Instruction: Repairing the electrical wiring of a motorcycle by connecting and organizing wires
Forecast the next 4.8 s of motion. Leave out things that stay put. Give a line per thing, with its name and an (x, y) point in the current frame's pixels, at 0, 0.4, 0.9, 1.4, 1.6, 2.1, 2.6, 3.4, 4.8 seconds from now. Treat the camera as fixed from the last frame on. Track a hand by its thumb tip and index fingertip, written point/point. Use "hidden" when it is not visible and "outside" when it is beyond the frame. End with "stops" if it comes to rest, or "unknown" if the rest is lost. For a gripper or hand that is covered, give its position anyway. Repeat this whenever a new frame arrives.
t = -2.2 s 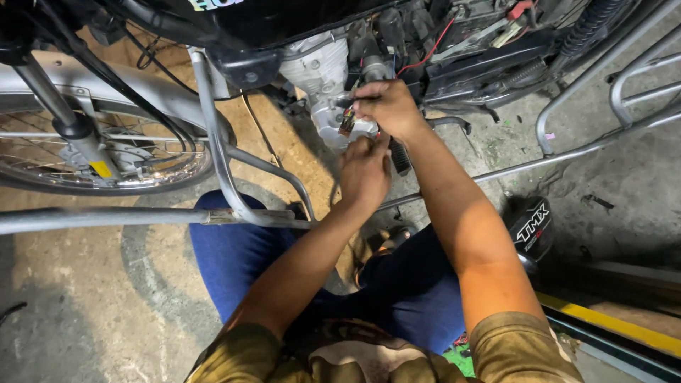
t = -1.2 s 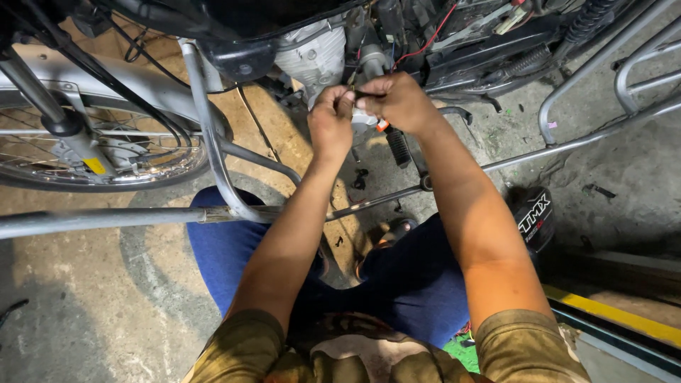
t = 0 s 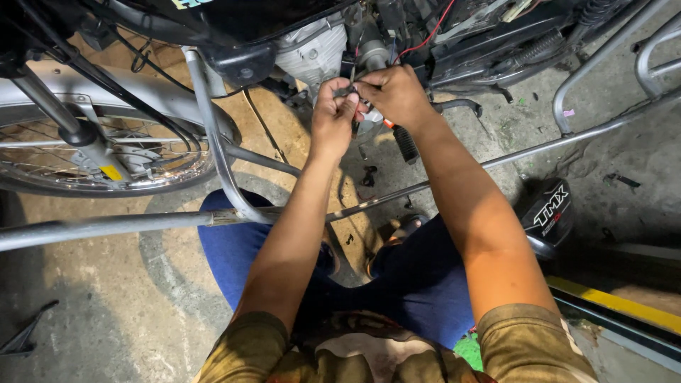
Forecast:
left hand: (353, 95)/(348, 87) (353, 98)/(351, 88) (352, 103)/(346, 89) (375, 137)/(379, 126) (351, 105)/(345, 91) (360, 93)/(354, 90) (355, 96)/(356, 94) (352, 97)/(359, 94) (357, 112)/(348, 104)
right hand: (358, 83)/(370, 100) (363, 85)/(367, 77) (351, 86)/(350, 87) (349, 94)/(351, 92) (352, 95)/(349, 93) (358, 94)/(354, 88) (365, 94)/(364, 91) (353, 93)/(369, 99) (343, 87)/(346, 91)

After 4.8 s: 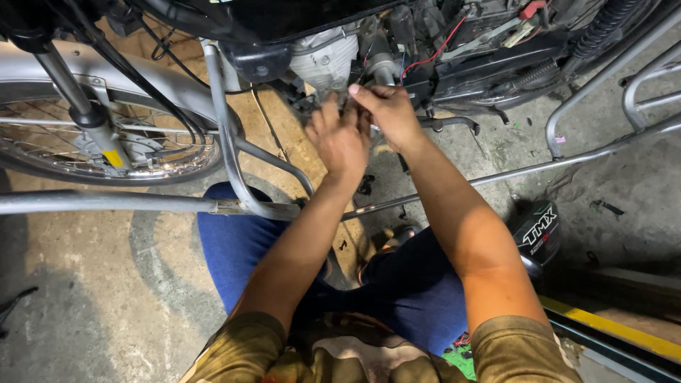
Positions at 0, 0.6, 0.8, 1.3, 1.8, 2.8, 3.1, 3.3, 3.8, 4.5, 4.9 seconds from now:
bundle of colored wires with black connector: (351, 96) (360, 96) (360, 98) (364, 102) (359, 102) (350, 101) (356, 98) (352, 103) (350, 103) (359, 106) (358, 104)
left hand: (364, 116)/(357, 108) (362, 99)/(362, 91) (364, 98)/(361, 92) (361, 103)/(364, 100) (356, 101)/(359, 94) (346, 101)/(339, 100) (357, 114)/(348, 109) (375, 134)/(367, 131) (357, 102)/(358, 97) (355, 105)/(356, 104) (357, 105)/(357, 108)
right hand: (352, 92)/(355, 96) (362, 98)/(359, 94) (361, 94)/(360, 89) (371, 102)/(367, 98) (360, 99)/(358, 92) (356, 101)/(350, 97) (347, 96)/(350, 100) (346, 100)/(350, 98) (362, 107)/(355, 92) stops

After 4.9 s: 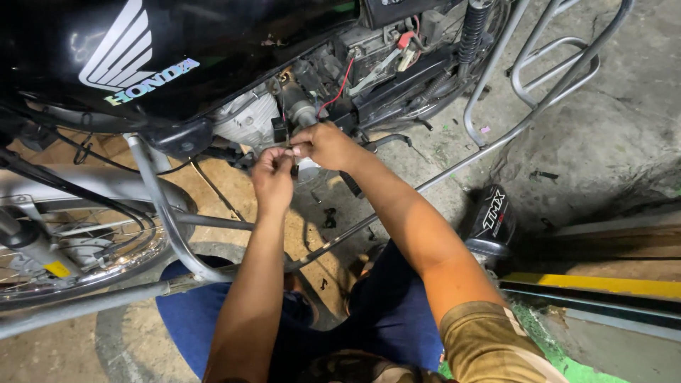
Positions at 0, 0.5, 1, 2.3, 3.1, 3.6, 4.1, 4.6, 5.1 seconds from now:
orange relay with leads: (324, 169) (324, 169) (324, 169) (324, 169) (327, 205) (329, 183) (317, 183) (309, 190) (300, 196)
left hand: (289, 152)/(290, 154) (289, 144)/(291, 149) (285, 146)/(284, 152) (274, 145)/(273, 144) (309, 170)/(314, 160) (318, 153)/(322, 147) (317, 157)/(318, 147) (311, 160)/(310, 149) (303, 168)/(301, 156)
right hand: (291, 151)/(288, 148) (289, 152)/(287, 149) (291, 160)/(300, 159) (337, 149)/(332, 138) (328, 161)/(339, 150) (336, 154)/(347, 145) (315, 159)/(318, 153) (310, 155)/(317, 159) (315, 159)/(309, 149)

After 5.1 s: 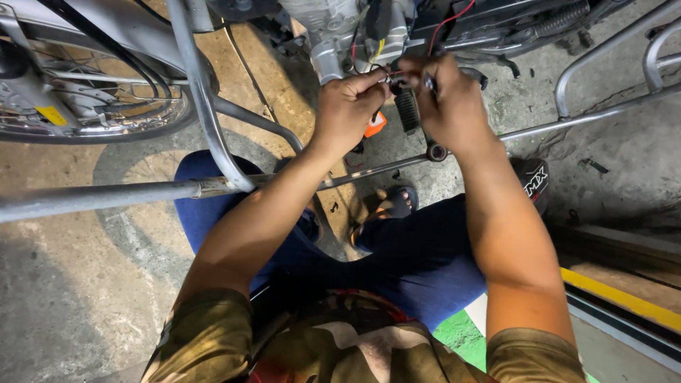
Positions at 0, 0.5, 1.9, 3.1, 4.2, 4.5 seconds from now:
left hand: (387, 87)/(387, 69) (392, 88)/(397, 73) (376, 87)/(379, 90) (375, 89)/(381, 90) (364, 86)/(360, 79) (366, 90)/(371, 83)
right hand: (413, 81)/(413, 65) (399, 85)/(396, 85) (423, 81)/(410, 73) (382, 93)/(381, 56) (375, 87)/(375, 78) (378, 88)/(376, 79)

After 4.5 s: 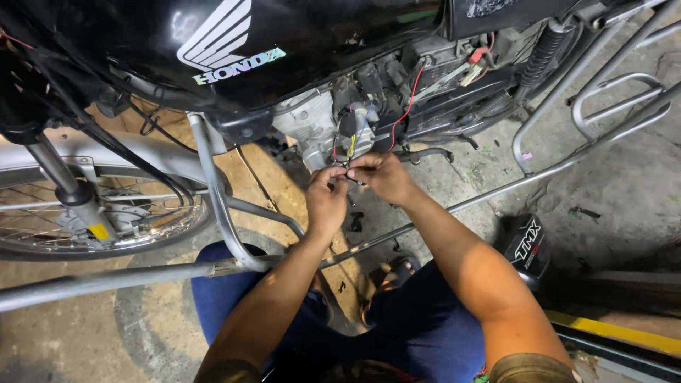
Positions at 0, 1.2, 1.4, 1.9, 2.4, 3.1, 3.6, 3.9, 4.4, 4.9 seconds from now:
left hand: (340, 177)/(343, 172) (346, 174)/(348, 171) (347, 175)/(347, 173) (342, 177)/(344, 179) (341, 180)/(344, 180) (342, 177)/(342, 178) (335, 173)/(335, 172) (335, 176)/(331, 172) (334, 173)/(324, 150) (344, 176)/(332, 151)
right hand: (349, 175)/(347, 168) (345, 180)/(341, 170) (347, 181)/(342, 170) (348, 184)/(345, 179) (352, 183)/(350, 177) (340, 178)/(339, 176) (336, 169)/(339, 174) stops

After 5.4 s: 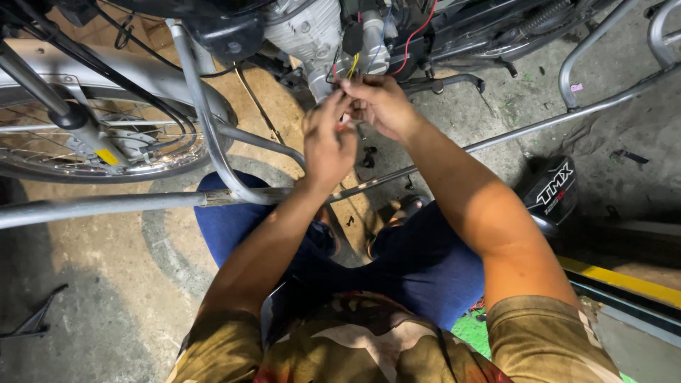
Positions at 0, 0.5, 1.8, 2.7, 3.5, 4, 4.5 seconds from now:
orange relay with leads: (345, 122) (351, 130) (345, 132) hidden (358, 123) (348, 123) (344, 124)
left hand: (348, 120)/(335, 91) (346, 97)/(345, 90) (342, 100)/(342, 97) (346, 98)/(341, 92) (352, 109)/(346, 90) (346, 97)/(341, 93) (343, 103)/(344, 102)
right hand: (342, 83)/(341, 95) (344, 95)/(342, 88) (345, 95)/(342, 94) (345, 85)/(348, 91) (346, 95)/(347, 86) (341, 100)/(337, 89) (342, 102)/(341, 96)

